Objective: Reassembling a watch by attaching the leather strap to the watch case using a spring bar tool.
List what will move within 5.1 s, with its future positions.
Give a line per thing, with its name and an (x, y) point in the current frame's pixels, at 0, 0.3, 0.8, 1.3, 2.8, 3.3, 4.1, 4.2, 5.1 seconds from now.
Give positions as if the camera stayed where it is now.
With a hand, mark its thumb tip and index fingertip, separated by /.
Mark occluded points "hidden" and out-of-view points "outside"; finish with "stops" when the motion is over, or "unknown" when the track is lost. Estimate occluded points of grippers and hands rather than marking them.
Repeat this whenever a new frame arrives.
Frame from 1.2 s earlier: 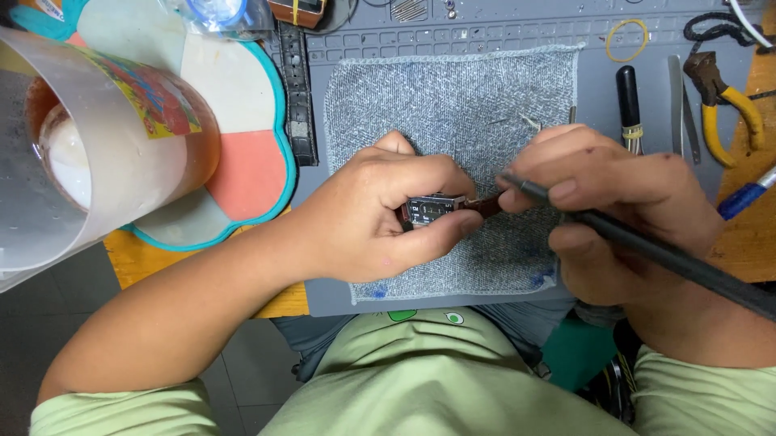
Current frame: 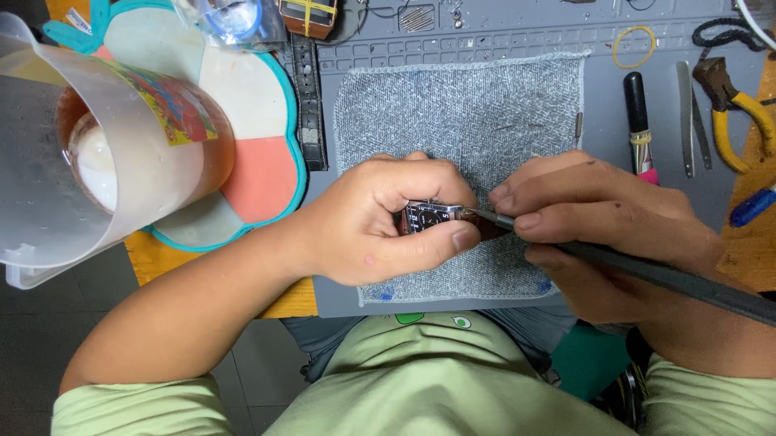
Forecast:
rectangular watch with brown leather strap: (444, 217) (441, 219) (444, 217) (441, 217) (436, 212) (441, 207) (453, 220) (454, 220) (438, 189)
dark gray spring bar tool: (624, 263) (623, 276) (625, 287) (618, 289) (613, 286) (617, 278) (548, 237) (549, 234) (612, 186)
left hand: (471, 233)/(466, 231) (472, 238)/(463, 236) (466, 235)/(462, 233) (465, 236)/(462, 235) (462, 229)/(454, 227) (465, 217)/(454, 222) (474, 267)/(456, 225) (473, 250)/(465, 223) (459, 221)/(436, 184)
right hand: (537, 250)/(520, 231) (532, 257)/(516, 238) (529, 268)/(514, 242) (526, 268)/(512, 245) (519, 255)/(503, 240) (522, 246)/(504, 229) (494, 229)/(500, 189) (499, 229)/(499, 185) (537, 190)/(557, 133)

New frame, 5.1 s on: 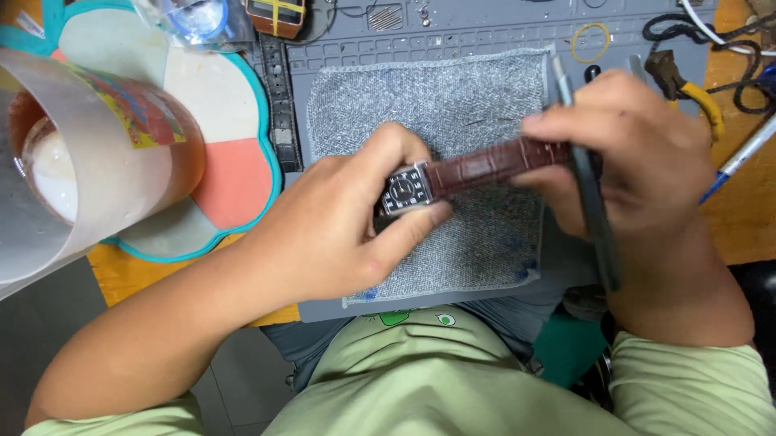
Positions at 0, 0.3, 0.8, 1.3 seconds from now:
rectangular watch with brown leather strap: (421, 184) (418, 151) (414, 132) (412, 105)
dark gray spring bar tool: (584, 172) (609, 138) (650, 72) (597, 22)
left hand: (442, 214)/(418, 179) (431, 172)/(418, 143) (425, 150)/(406, 192) (403, 149)/(421, 88)
right hand: (516, 179)/(530, 124) (521, 106)/(543, 89) (602, 25)/(612, 24) (587, 70)/(570, 62)

